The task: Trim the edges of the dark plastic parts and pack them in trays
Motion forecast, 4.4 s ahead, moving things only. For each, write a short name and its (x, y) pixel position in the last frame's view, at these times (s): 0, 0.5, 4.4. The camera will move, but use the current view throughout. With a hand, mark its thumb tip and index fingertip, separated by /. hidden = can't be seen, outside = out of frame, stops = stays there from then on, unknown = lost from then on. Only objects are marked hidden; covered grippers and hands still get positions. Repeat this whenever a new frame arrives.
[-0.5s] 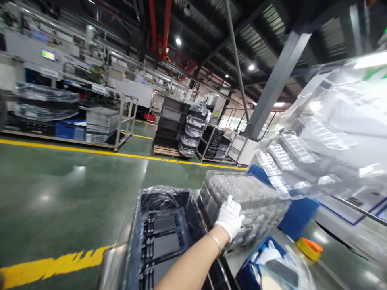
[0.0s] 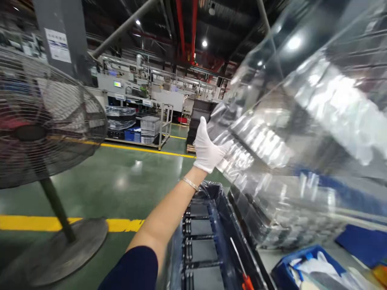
orange-handled trimming tool: (244, 274) (248, 279) outside
clear plastic tray: (299, 129) (211, 187) hidden
left hand: (227, 142)/(208, 125) (190, 197)/(186, 190) unknown

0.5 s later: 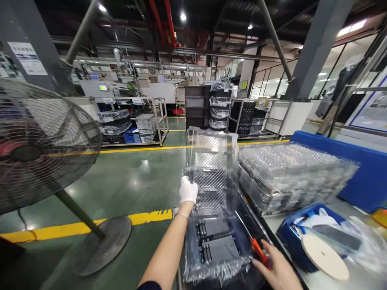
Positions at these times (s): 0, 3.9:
orange-handled trimming tool: (253, 241) outside

